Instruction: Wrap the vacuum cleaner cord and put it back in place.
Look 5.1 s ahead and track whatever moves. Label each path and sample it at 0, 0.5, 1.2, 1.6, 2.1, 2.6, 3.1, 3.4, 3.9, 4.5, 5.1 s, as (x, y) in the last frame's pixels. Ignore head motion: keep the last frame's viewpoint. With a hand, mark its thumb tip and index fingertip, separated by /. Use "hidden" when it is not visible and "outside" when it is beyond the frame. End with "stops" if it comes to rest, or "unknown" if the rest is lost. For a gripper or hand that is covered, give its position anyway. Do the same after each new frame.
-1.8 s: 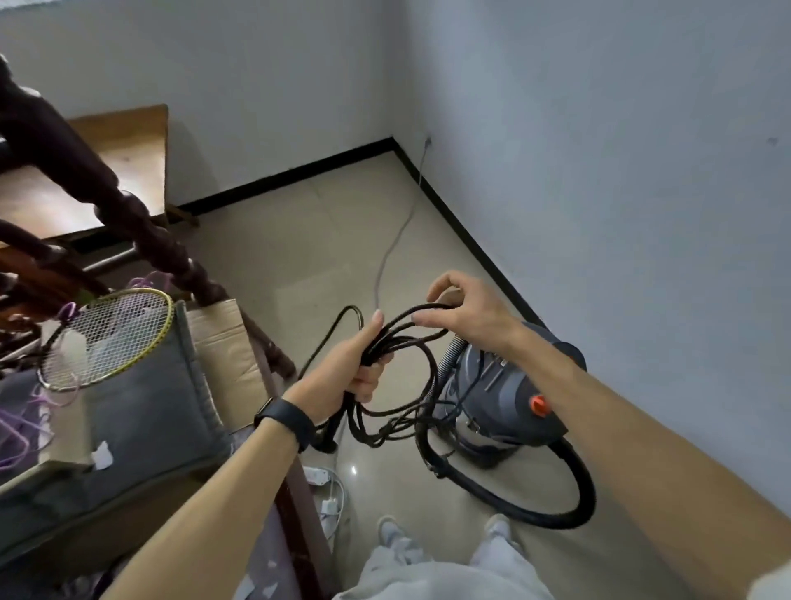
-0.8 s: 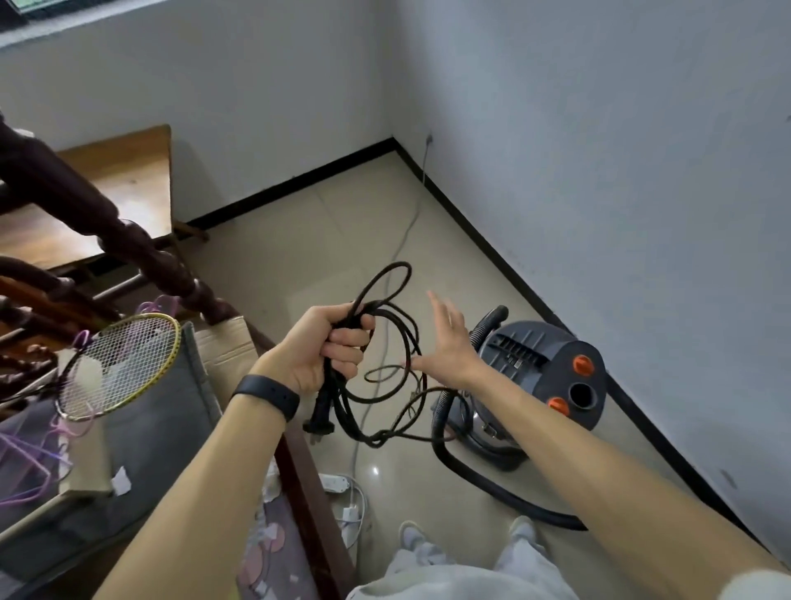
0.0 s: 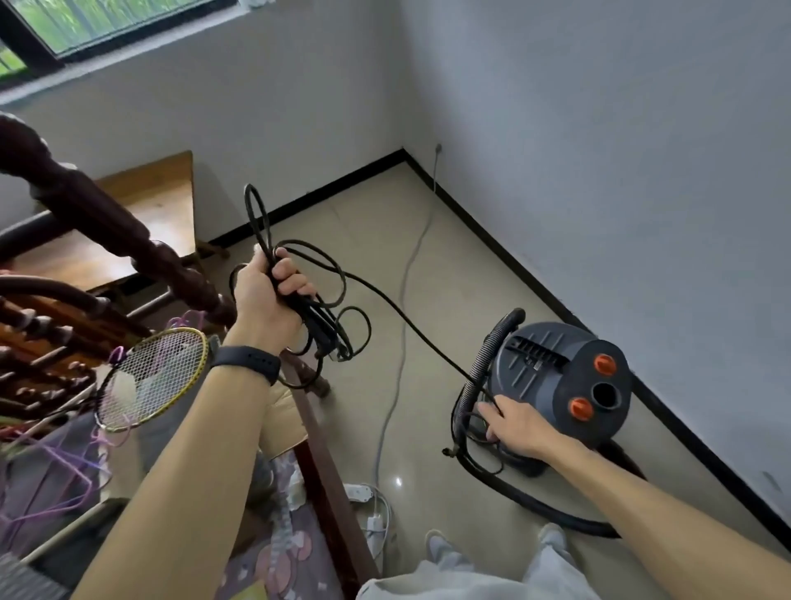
black power cord: (311, 303) (410, 331) (368, 398) (396, 356) (411, 372) (366, 328) (392, 325) (436, 330) (450, 302) (475, 302) (508, 332)
left hand: (266, 248)/(285, 254) (419, 321)/(432, 333) (357, 334)/(366, 350) (414, 313)/(420, 336) (420, 320)/(405, 346) (339, 266)/(348, 273) (423, 307)/(427, 312) (449, 322)/(451, 327) (455, 263)/(465, 267) (498, 269)/(480, 289) (533, 334)/(531, 313)
right hand: (478, 404)/(492, 427) (415, 352)/(435, 378) (544, 293)/(534, 324) (418, 411)/(443, 426) (502, 327)/(527, 353) (496, 368)/(498, 396) (429, 379)/(447, 400) (453, 346)/(465, 368) (500, 357)/(515, 371) (519, 279)/(525, 290) (537, 347)/(543, 310)

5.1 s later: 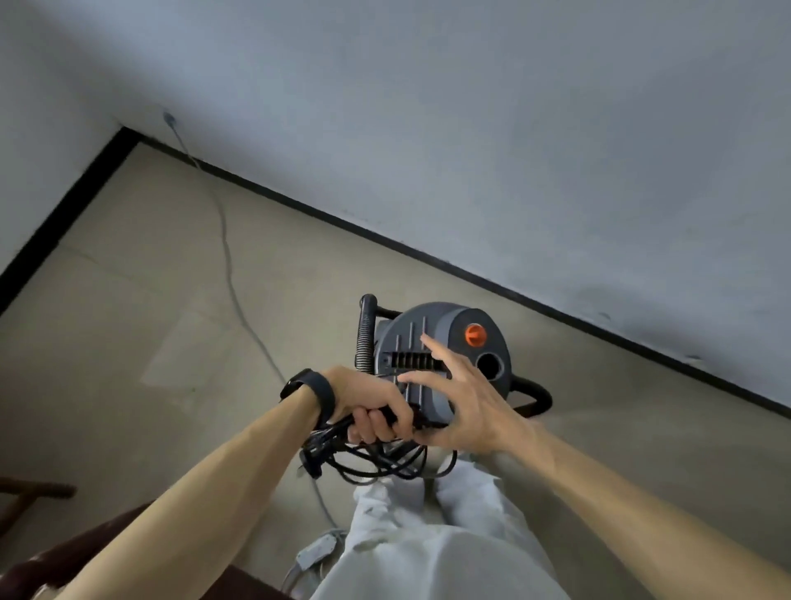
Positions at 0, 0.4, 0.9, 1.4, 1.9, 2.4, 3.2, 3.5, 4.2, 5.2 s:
black power cord: (377, 448) (444, 417) (485, 378) (429, 369) (413, 389) (406, 389) (415, 391) (392, 388) (135, 359) outside
gray vacuum cleaner with orange knobs and black hose: (435, 369) (435, 369) (435, 369) (435, 369) (440, 366) (441, 367) (449, 371) (432, 366) (210, 314) (13, 407)
left hand: (406, 437)/(392, 422) (465, 402)/(452, 399) (467, 354)/(457, 344) (424, 350)/(372, 351) (405, 372)/(350, 362) (390, 368)/(352, 358) (403, 378)/(358, 357) (381, 383)/(335, 354) (119, 355)/(44, 349) outside
right hand: (416, 433)/(400, 376) (473, 405)/(482, 399) (507, 350)/(509, 352) (433, 370)/(441, 318) (425, 364)/(414, 338) (406, 368)/(398, 345) (416, 366)/(418, 355) (395, 361)/(394, 351) (129, 322)/(126, 310) outside

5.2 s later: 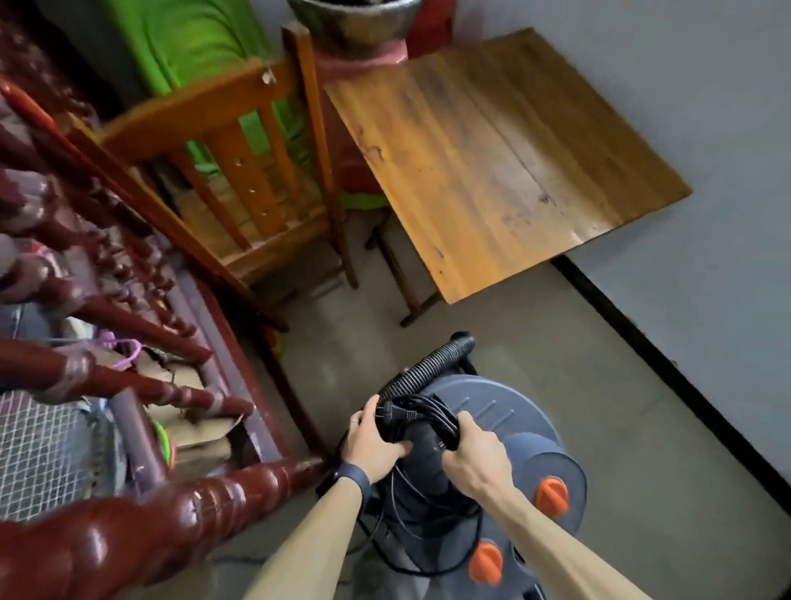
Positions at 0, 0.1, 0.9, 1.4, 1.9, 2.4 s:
black power cord: (423, 464) (411, 440) (343, 341) (319, 334) (293, 289) (289, 280)
gray vacuum cleaner with orange knobs and black hose: (472, 482) (457, 451) (387, 349) (367, 337) (337, 297) (336, 291)
left hand: (412, 442)/(376, 395) (400, 422)/(364, 381) (335, 334)/(318, 306) (312, 325)/(295, 299) (284, 280)/(267, 260) (282, 268)/(262, 263)
right hand: (451, 447)/(459, 439) (433, 420)/(442, 413) (360, 328)/(369, 321) (337, 316)/(345, 310) (309, 272)/(317, 268) (296, 257)/(306, 250)

